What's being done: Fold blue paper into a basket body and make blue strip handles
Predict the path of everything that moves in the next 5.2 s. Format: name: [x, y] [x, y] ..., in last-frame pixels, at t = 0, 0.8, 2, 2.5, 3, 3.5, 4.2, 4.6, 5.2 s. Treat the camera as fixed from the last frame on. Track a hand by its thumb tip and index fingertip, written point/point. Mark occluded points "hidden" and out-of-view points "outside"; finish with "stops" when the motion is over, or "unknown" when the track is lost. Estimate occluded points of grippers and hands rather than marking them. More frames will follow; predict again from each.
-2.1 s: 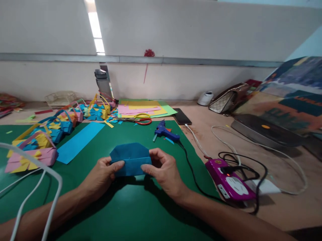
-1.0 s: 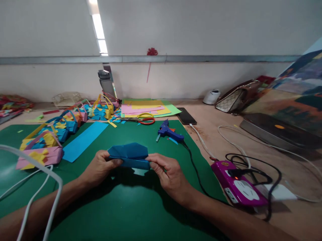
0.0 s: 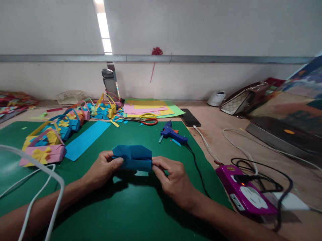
folded blue paper: [133, 158] [134, 157] [133, 169] [135, 170] [136, 176] [137, 175] [138, 170] [141, 173] [140, 176]
left hand: [126, 158]/[128, 160] [123, 155]/[126, 163] [127, 167]/[126, 180] [126, 165]/[131, 174] [127, 169]/[138, 164] [126, 171]/[138, 166] [128, 168]/[128, 178] [129, 172]/[130, 177] [128, 175]/[135, 177]
right hand: [153, 164]/[147, 168] [156, 162]/[151, 166] [152, 173]/[145, 163] [143, 198]/[134, 184] [136, 195]/[130, 182] [137, 187]/[134, 181] [140, 186]/[136, 179] [141, 188]/[136, 186] [142, 188]/[138, 187]

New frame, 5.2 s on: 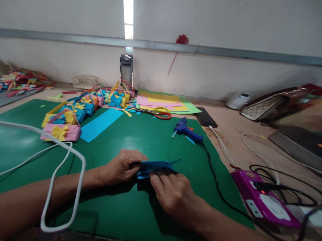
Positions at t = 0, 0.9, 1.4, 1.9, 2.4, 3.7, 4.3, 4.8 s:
folded blue paper: [155, 168] [159, 159] [158, 157] [158, 159] [153, 160] [155, 157] [155, 153] [153, 155]
left hand: [143, 165]/[148, 168] [142, 166]/[140, 175] [143, 167]/[140, 174] [143, 166]/[144, 173] [145, 167]/[145, 172] [150, 176]/[156, 167] [140, 158]/[145, 159] [138, 152]/[136, 154]
right hand: [158, 179]/[152, 177] [163, 180]/[154, 173] [164, 173]/[154, 170] [159, 177]/[149, 168] [157, 168]/[153, 171] [156, 165]/[154, 168] [157, 174]/[169, 148] [168, 162]/[162, 161]

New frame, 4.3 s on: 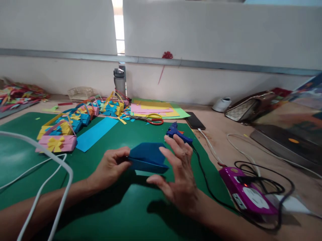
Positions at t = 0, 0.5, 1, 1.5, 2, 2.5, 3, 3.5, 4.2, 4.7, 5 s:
folded blue paper: [148, 157] [146, 159] [147, 166] [146, 167] [146, 168] [145, 166] [139, 157] [140, 158] [141, 159] [145, 156] [145, 156]
left hand: [134, 162]/[139, 163] [132, 158]/[131, 159] [140, 169]/[133, 172] [141, 171]/[136, 173] [145, 172]/[134, 174] [145, 170]/[133, 172] [141, 158]/[140, 152] [143, 159]/[141, 155] [144, 161]/[141, 161] stops
right hand: [149, 175]/[157, 150] [160, 164]/[154, 164] [155, 170]/[166, 177] [152, 171]/[157, 176] [150, 171]/[158, 174] [151, 170]/[161, 173] [151, 166]/[164, 173] [151, 168]/[158, 175] [153, 161]/[159, 165] [157, 156]/[162, 163] [157, 158]/[163, 164]

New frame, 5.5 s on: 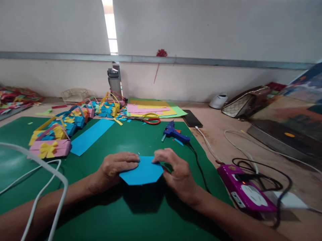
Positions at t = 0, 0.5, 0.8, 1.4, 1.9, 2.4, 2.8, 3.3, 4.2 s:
folded blue paper: [142, 171] [141, 182] [143, 182] [140, 182] [132, 163] [129, 155] [135, 155] [140, 160] [139, 161]
left hand: [133, 172]/[141, 167] [123, 187]/[139, 180] [132, 188]/[141, 181] [124, 176]/[138, 169] [131, 164]/[128, 166] [129, 155]/[129, 149] [135, 154]/[133, 153] [139, 158]/[137, 155] [140, 160]/[136, 157]
right hand: [158, 162]/[153, 158] [158, 173]/[151, 177] [159, 169]/[152, 175] [157, 175]/[152, 173] [152, 166]/[152, 176] [153, 168]/[150, 172] [152, 167]/[149, 175] [151, 172]/[154, 186] [149, 176]/[152, 189]

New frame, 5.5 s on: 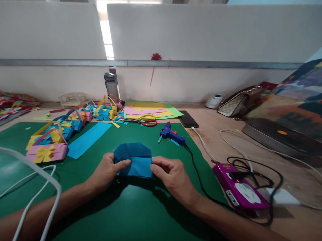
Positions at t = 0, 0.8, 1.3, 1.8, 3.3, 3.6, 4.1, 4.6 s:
folded blue paper: [134, 160] [139, 156] [139, 159] [138, 159] [143, 151] [142, 154] stops
left hand: [133, 161]/[132, 160] [133, 162]/[136, 162] [133, 163]/[137, 163] [134, 163]/[136, 163] [137, 152]/[139, 159] [133, 151]/[133, 158] [135, 152]/[132, 159] [133, 155]/[124, 162]
right hand: [150, 163]/[148, 171] [154, 159]/[156, 168] [154, 160]/[157, 170] [153, 161]/[158, 163] [152, 151]/[158, 158] [151, 153]/[154, 158] [151, 155]/[154, 159] [155, 155]/[161, 153]

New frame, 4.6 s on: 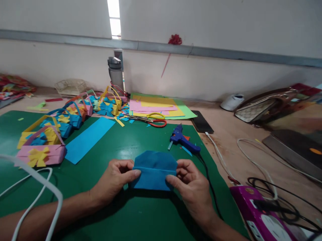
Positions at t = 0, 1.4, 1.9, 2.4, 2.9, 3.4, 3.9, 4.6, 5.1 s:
folded blue paper: [153, 171] [154, 171] [154, 176] [145, 198] [149, 200] [147, 200] stops
left hand: [141, 171]/[130, 177] [143, 169]/[133, 173] [136, 171]/[134, 175] [129, 202]/[131, 198] [145, 214]/[148, 184] [142, 227]/[141, 190] [132, 225]/[133, 193] [138, 220]/[142, 194] [130, 202]/[137, 197]
right hand: [167, 173]/[174, 170] [167, 174]/[175, 179] [175, 177]/[175, 167] [163, 200]/[160, 199] [166, 196]/[155, 183] [168, 193]/[160, 183] [166, 206]/[158, 191] [162, 204]/[152, 191] [170, 201]/[158, 188]

